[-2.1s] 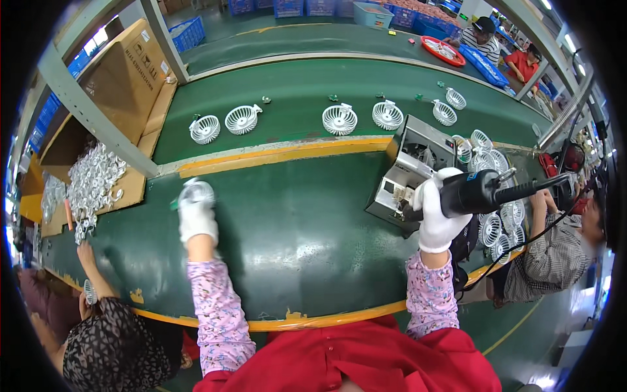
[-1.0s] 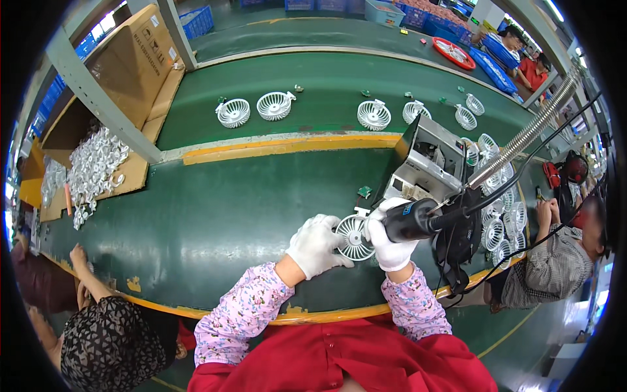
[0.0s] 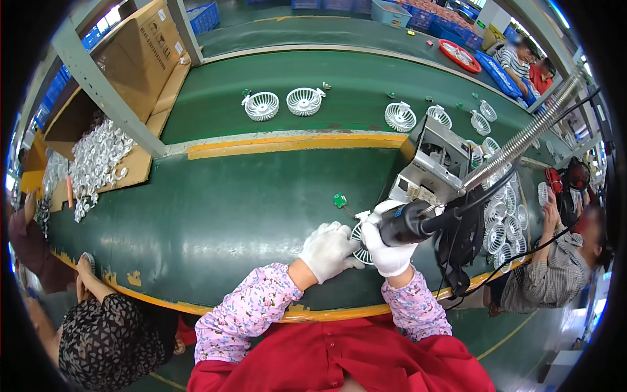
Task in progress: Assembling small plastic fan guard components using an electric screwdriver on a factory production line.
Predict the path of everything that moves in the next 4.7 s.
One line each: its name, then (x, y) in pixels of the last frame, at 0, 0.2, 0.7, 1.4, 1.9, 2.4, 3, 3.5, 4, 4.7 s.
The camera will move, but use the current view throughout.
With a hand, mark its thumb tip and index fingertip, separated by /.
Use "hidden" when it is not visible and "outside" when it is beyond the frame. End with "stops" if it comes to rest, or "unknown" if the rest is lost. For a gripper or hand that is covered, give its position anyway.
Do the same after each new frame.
black electric screwdriver: (402, 224) (396, 227) (485, 202) (439, 223) (491, 215) (491, 208) (424, 216) (422, 213) (463, 204) (390, 218)
white plastic fan guard: (368, 242) (366, 242) (233, 134) (267, 100) stops
white plastic fan guard: (88, 263) (88, 263) (88, 263) (354, 238) (364, 241) (369, 240) (373, 242) (374, 236) (371, 236) (367, 239)
white work glove: (386, 245) (381, 245) (456, 217) (415, 240) (453, 222) (462, 220) (406, 235) (405, 231) (440, 221) (380, 236)
left hand: (359, 264)/(352, 249) (358, 263)/(350, 247) (234, 173)/(214, 165) (344, 262)/(335, 245) (352, 265)/(344, 249) (353, 264)/(343, 251) (352, 263)/(343, 248) stops
right hand: (358, 231)/(376, 211) (352, 230)/(370, 212) (455, 184)/(469, 169) (398, 219)/(421, 198) (455, 194)/(479, 180) (464, 188)/(480, 175) (383, 214)/(403, 200) (382, 217)/(399, 199) (429, 192)/(443, 182) (353, 230)/(364, 210)

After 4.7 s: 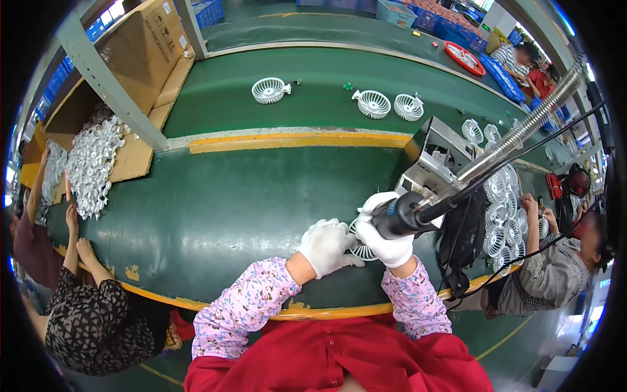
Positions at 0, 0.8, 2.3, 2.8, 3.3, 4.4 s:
black electric screwdriver: (396, 218) (450, 211) (444, 246) stops
white plastic fan guard: (366, 239) (333, 89) stops
white work glove: (384, 237) (427, 227) (401, 251) stops
left hand: (359, 262)/(349, 246) (327, 215)/(324, 198) (322, 211)/(313, 209) stops
right hand: (355, 229)/(368, 208) (421, 210)/(430, 191) (469, 260)/(418, 270) (469, 263)/(416, 271) (468, 261)/(417, 270) (468, 258)/(416, 266)

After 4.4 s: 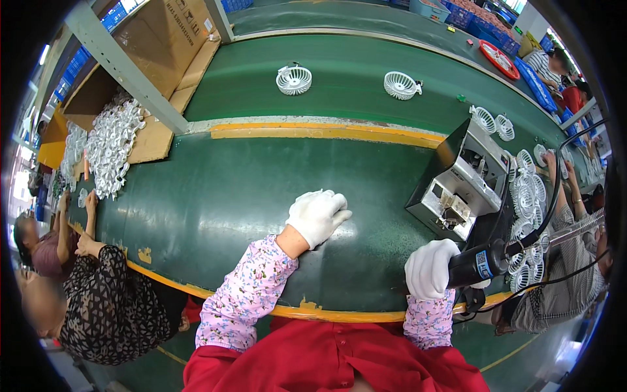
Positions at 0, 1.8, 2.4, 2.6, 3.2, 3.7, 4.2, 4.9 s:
black electric screwdriver: (470, 268) (466, 272) (468, 274) (464, 273) (451, 271) (447, 267) (446, 268) (453, 269)
white work glove: (428, 269) (422, 272) (423, 275) (419, 276) stops
right hand: (491, 285)/(443, 289) (487, 290)/(436, 293) (485, 294)/(434, 297) (468, 269)/(426, 283) (460, 301)/(412, 292) (457, 297)/(406, 288) (456, 298)/(404, 289) (468, 294)/(416, 293)

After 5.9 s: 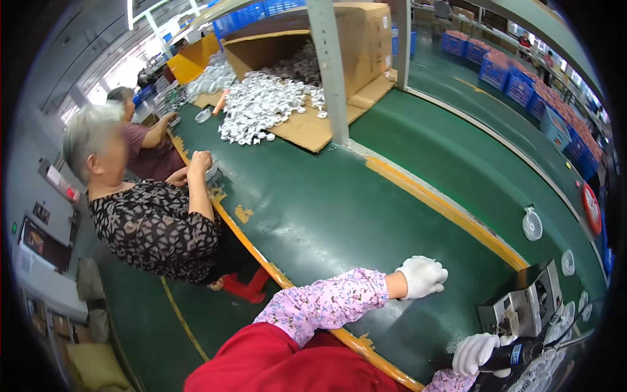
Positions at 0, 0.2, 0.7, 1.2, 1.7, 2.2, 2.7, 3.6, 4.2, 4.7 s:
black electric screwdriver: (506, 357) (506, 354) (507, 354) (505, 360) (510, 341) (509, 336) (495, 328) (500, 336) (500, 327) (486, 324)
white plastic fan guard: (211, 171) (211, 171) (211, 171) (211, 171) (394, 209) (462, 325) (460, 323) (464, 321) (461, 320) (458, 323)
white work glove: (474, 354) (474, 353) (475, 353) (474, 357) (490, 346) (486, 341) (475, 336) (477, 340) (475, 335) (465, 332)
left hand: (440, 289)/(434, 282) (439, 289)/(434, 282) (439, 289)/(435, 281) (433, 272)/(428, 266) (389, 232)/(392, 227) (425, 341)/(437, 329) (423, 336)/(431, 320) (429, 337)/(430, 321) stops
right hand: (505, 370)/(481, 360) (503, 368)/(482, 359) (505, 368)/(483, 358) (504, 373)/(481, 362) (480, 335)/(503, 319) (484, 316)/(503, 311) (466, 311)/(486, 308) (475, 315)/(496, 308) (468, 307)/(489, 300) (457, 307)/(475, 301)

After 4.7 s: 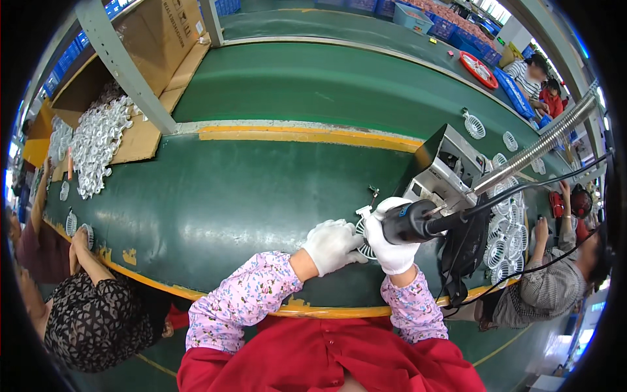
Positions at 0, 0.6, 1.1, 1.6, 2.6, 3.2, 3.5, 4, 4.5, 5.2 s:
black electric screwdriver: (408, 223) (449, 222) (491, 197) (478, 219) (425, 227) (487, 207) (431, 224) (420, 221) (456, 184) (456, 184)
white plastic fan guard: (373, 238) (455, 129) stops
white plastic fan guard: (86, 235) (86, 235) (86, 235) (275, 166) (372, 234) (375, 237) (376, 238) (376, 238) (302, 108) (302, 108)
white work glove: (389, 242) (421, 239) (466, 217) (450, 236) (403, 242) (460, 225) (407, 240) (401, 237) (392, 254) (360, 250)
left hand: (363, 259)/(353, 245) (319, 193)/(313, 171) (258, 167)/(241, 164) (269, 192)/(272, 183) (360, 252)/(363, 240) (360, 263)/(355, 247) (363, 262)/(357, 247) (362, 258)/(354, 244) (355, 247)/(351, 196) (342, 217)/(340, 217)
right hand: (363, 223)/(379, 208) (408, 215)/(429, 197) (464, 182)/(479, 175) (434, 207)/(456, 192) (383, 222)/(398, 210) (450, 191)/(468, 184) (384, 220)/(405, 202) (376, 225)/(393, 204) (375, 246)/(376, 225) (530, 329)/(588, 248)

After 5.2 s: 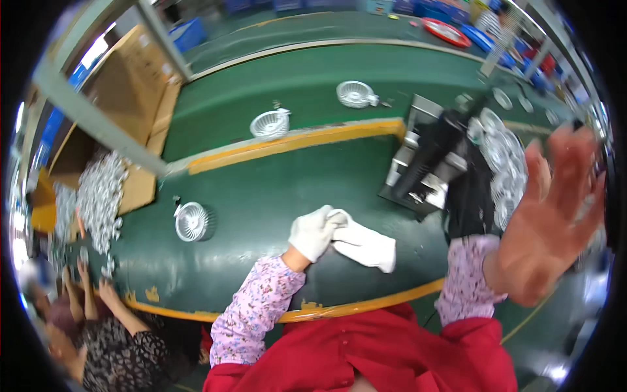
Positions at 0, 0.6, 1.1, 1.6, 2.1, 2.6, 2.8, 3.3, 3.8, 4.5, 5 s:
white work glove: (363, 244) (361, 248) (362, 248) (362, 248) (362, 248) (359, 248) (359, 248) (359, 249) (361, 249) (368, 213) (332, 205)
left hand: (338, 217)/(338, 217) (337, 220)/(335, 221) (339, 220)/(335, 221) (339, 221)/(336, 222) (338, 221)/(340, 222) (335, 220)/(334, 223) (334, 219)/(333, 223) (333, 220)/(331, 224) (336, 222)/(334, 224) (320, 208)/(303, 190) (355, 235)/(347, 233)

